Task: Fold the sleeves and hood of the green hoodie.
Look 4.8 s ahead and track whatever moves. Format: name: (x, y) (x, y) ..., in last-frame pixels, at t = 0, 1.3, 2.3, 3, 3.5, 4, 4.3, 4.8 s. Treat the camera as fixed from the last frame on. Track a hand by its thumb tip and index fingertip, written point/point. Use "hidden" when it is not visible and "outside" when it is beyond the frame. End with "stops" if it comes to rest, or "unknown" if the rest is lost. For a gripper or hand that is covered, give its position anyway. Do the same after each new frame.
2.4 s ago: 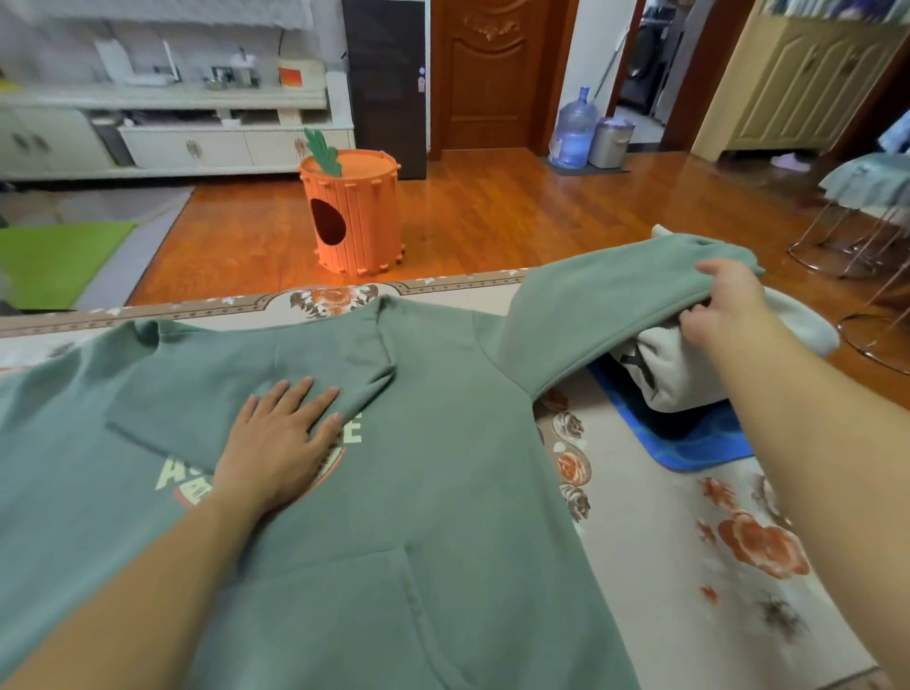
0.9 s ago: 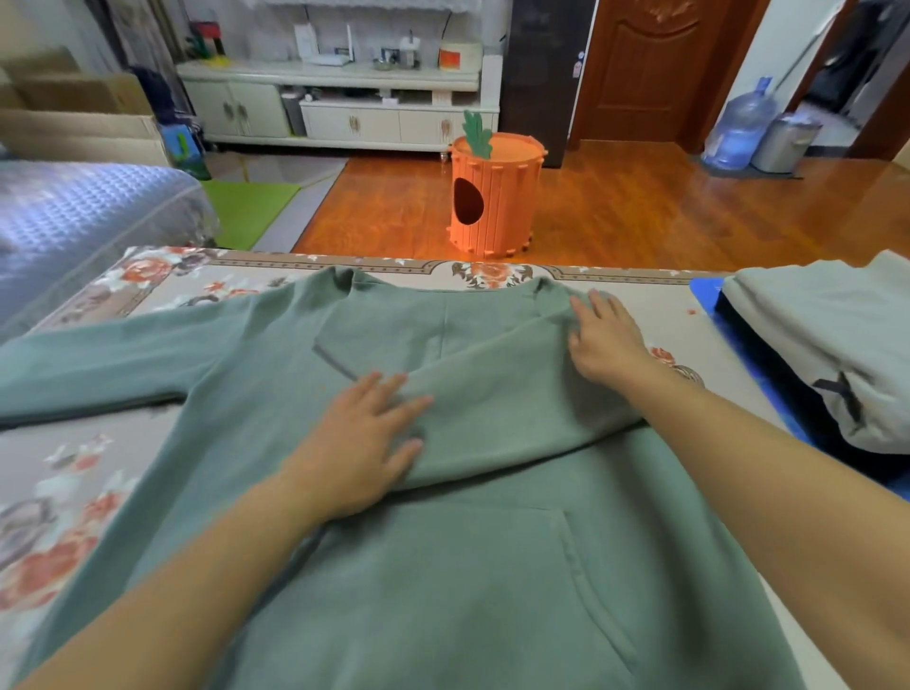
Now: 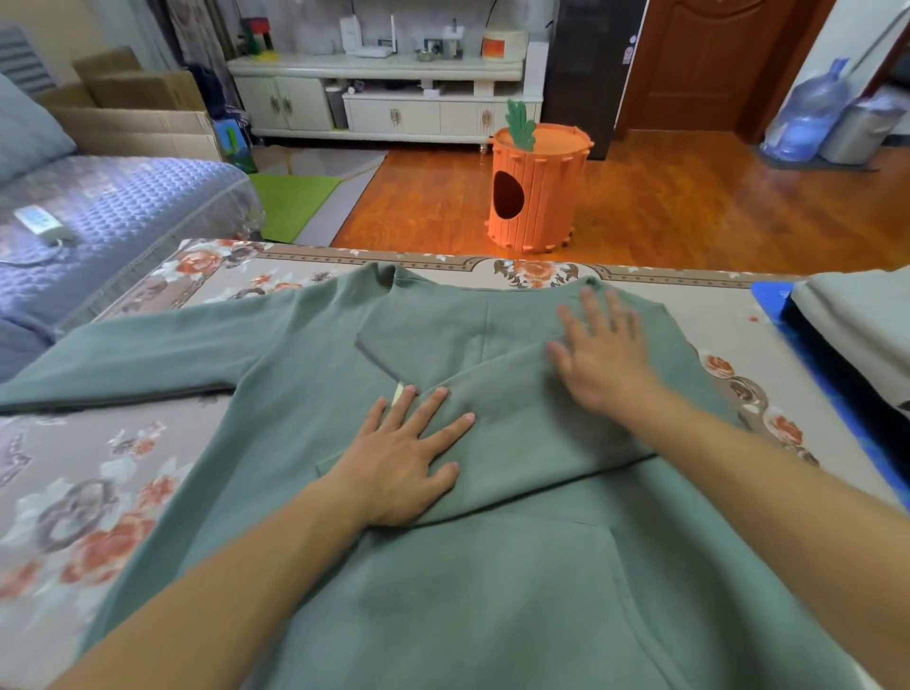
green hoodie: (462, 477) (432, 483) (385, 447) (462, 475) (459, 487) (476, 456) (479, 465) (473, 482)
left hand: (458, 459)/(472, 410) (166, 418)/(173, 409) (89, 200)/(89, 177) (265, 384)/(276, 331) (257, 380)/(299, 343) (380, 320)/(369, 301) (365, 320)/(356, 300) (466, 468)/(465, 416)
right hand: (558, 341)/(569, 303) (306, 391)/(311, 358) (338, 222)/(328, 233) (584, 363)/(580, 364) (618, 453)/(603, 446) (465, 415)/(466, 369) (463, 412)/(467, 367) (485, 536)/(488, 482)

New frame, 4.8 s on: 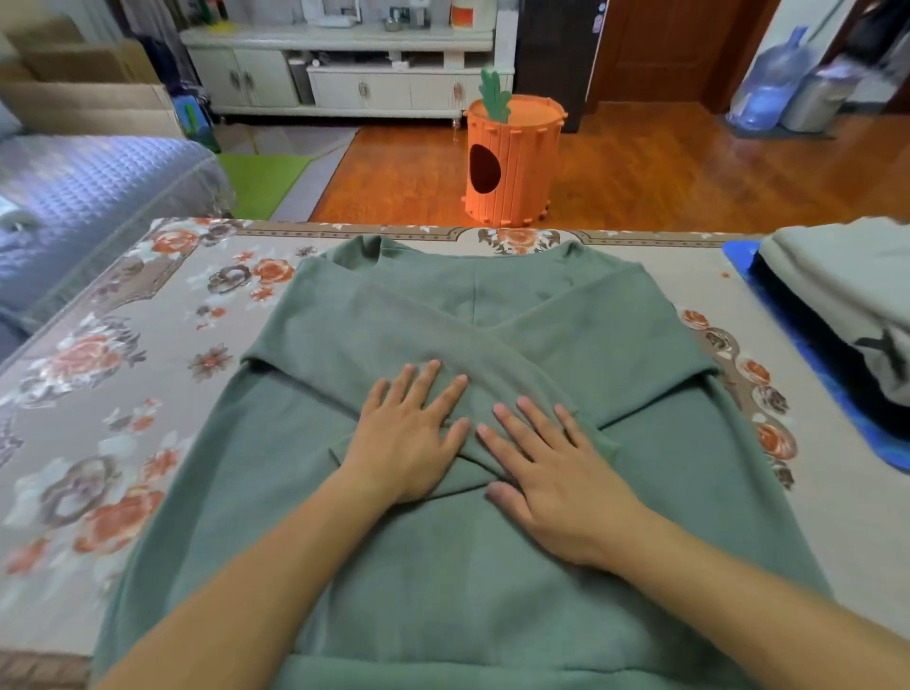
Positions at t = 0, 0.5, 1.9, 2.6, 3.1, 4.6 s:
green hoodie: (469, 441) (470, 442) (457, 447) (456, 440) (535, 455) (520, 460)
left hand: (466, 422)/(460, 376) (459, 471)/(451, 404) (175, 493)/(178, 448) (177, 441)/(189, 432) (421, 365)/(407, 332) (285, 340)/(260, 342)
right hand: (487, 481)/(485, 435) (578, 449)/(535, 421) (442, 284)/(445, 259) (464, 259)/(479, 250) (680, 331)/(696, 307) (610, 330)/(597, 319)

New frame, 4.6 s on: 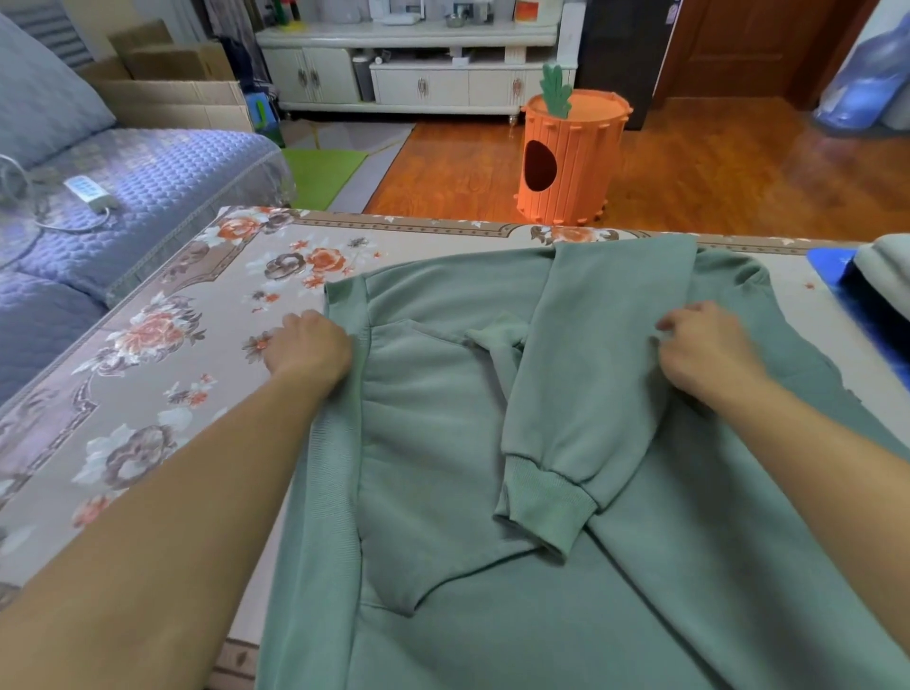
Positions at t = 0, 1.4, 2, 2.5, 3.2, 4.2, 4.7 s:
green hoodie: (562, 469) (524, 416) (521, 436) (511, 437) (522, 443) (505, 445) (528, 457)
left hand: (333, 327)/(309, 328) (315, 369)/(289, 378) (293, 365)/(270, 357) (235, 359)/(240, 352) (254, 375)/(254, 372) (427, 505)/(431, 478) outside/(481, 669)
right hand: (673, 339)/(659, 325) (603, 330)/(614, 323) (636, 402)/(649, 369) (675, 414)/(694, 377) (781, 433)/(813, 404) (626, 439)/(630, 403) (716, 689)/(624, 612)

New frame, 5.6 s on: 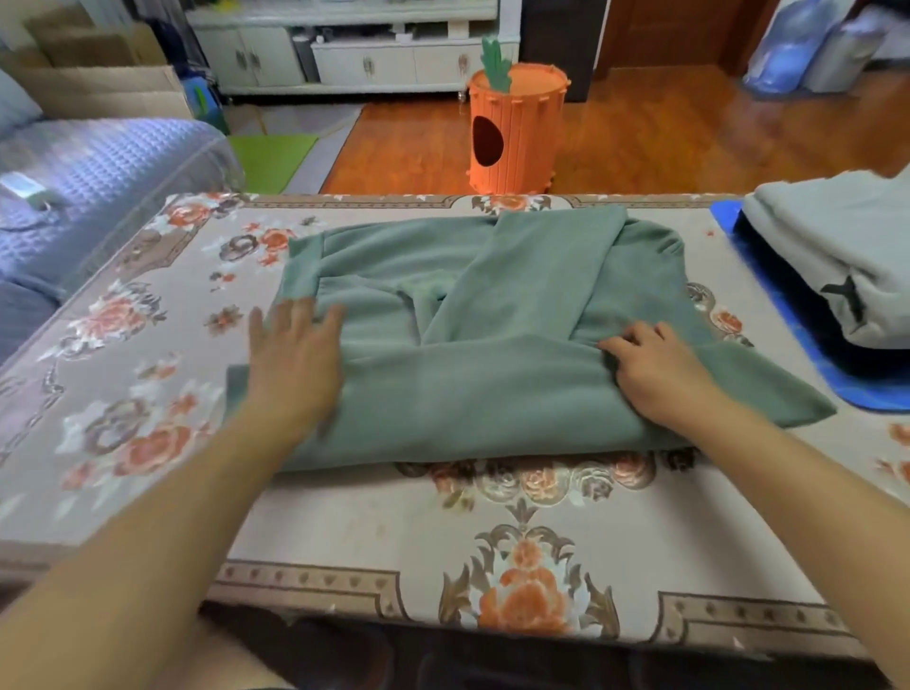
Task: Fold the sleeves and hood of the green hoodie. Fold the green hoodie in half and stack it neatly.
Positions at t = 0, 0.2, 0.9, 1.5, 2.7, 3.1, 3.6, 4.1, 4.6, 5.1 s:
green hoodie: (491, 341) (490, 342) (483, 342) (489, 339) (492, 335) (506, 400) (509, 396) (503, 401) (490, 393) (512, 416)
left hand: (320, 361)/(329, 320) (505, 399)/(503, 358) (501, 384)/(493, 344) (423, 358)/(409, 324) (413, 433)/(481, 376) (534, 475)/(545, 421) (344, 445)/(336, 397) (421, 268)/(407, 247) (407, 268)/(379, 262) (310, 395)/(347, 371)
right hand: (623, 367)/(603, 348) (620, 359)/(613, 354) (672, 339)/(676, 342) (542, 359)/(545, 326) (649, 425)/(593, 374) (590, 451)/(588, 392) (567, 398)/(558, 361) (560, 249)/(560, 231) (562, 275)/(574, 258) (700, 385)/(668, 363)

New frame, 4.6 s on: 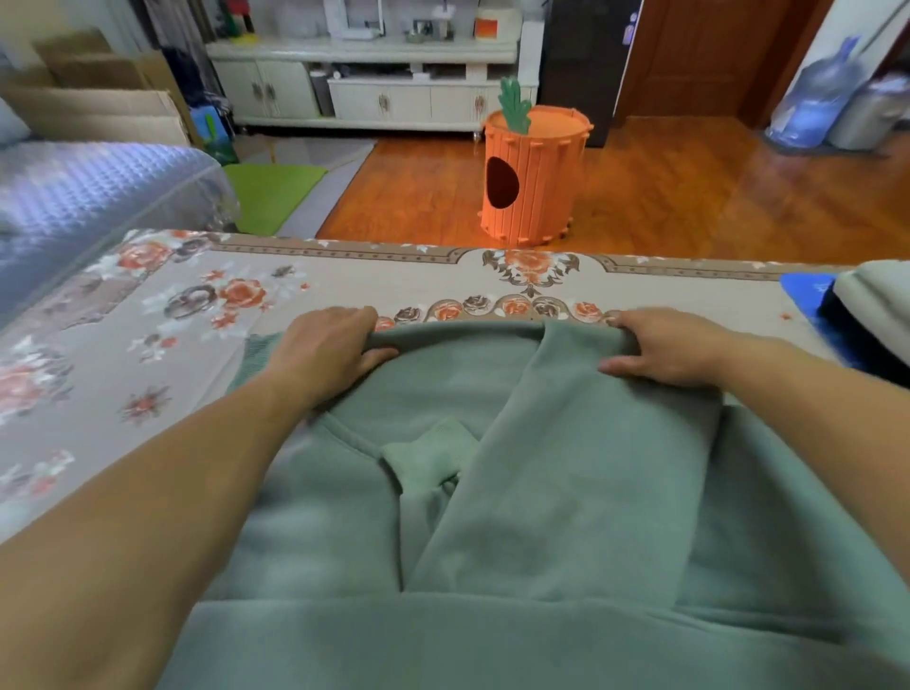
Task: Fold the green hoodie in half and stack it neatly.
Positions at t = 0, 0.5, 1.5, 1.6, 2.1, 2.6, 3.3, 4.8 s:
green hoodie: (498, 526) (534, 616) (503, 621) (504, 614) (539, 633) (541, 634) (545, 659) (547, 647)
left hand: (396, 345)/(359, 336) (225, 556)/(288, 516) (672, 632)/(671, 536) (672, 629)/(672, 538) (381, 548)/(385, 446) (255, 582)/(313, 497) (170, 645)/(285, 563) (146, 551)/(125, 527)
right hand: (599, 366)/(613, 341) (835, 584)/(783, 546) (761, 482)/(789, 444) (775, 464)/(813, 424) (651, 495)/(668, 433) (543, 625)/(531, 508) (573, 681)/(533, 577) (464, 574)/(471, 479)

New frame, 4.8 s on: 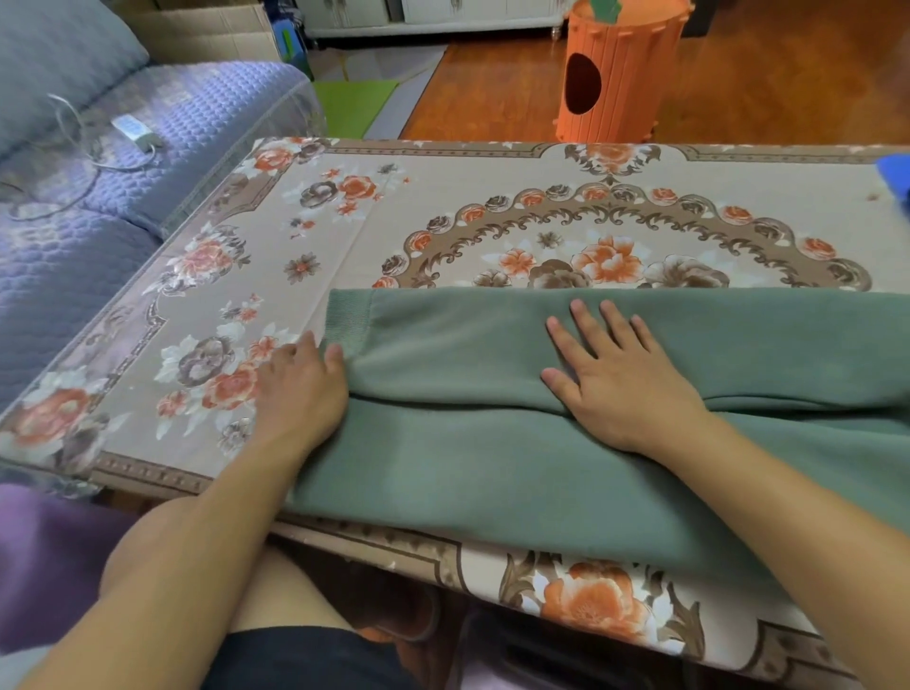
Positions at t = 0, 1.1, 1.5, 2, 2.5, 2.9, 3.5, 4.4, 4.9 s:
green hoodie: (604, 420) (524, 402) (668, 422) (658, 407) (670, 418) (672, 417) (680, 420) (664, 412) (667, 414)
left hand: (333, 343)/(311, 337) (329, 225)/(310, 244) (747, 240)/(713, 217) (875, 437)/(823, 404) (670, 390)/(629, 317) (631, 371)/(600, 306) (647, 384)/(616, 308) (698, 452)/(661, 358) (695, 444)/(658, 356)
right hand: (548, 364)/(553, 311) (502, 390)/(508, 335) (716, 403)/(696, 354) (828, 356)/(794, 341) (882, 499)/(862, 474) (855, 540)/(798, 472) (830, 445)/(848, 487) (806, 398)/(845, 382) (785, 427)/(819, 444)

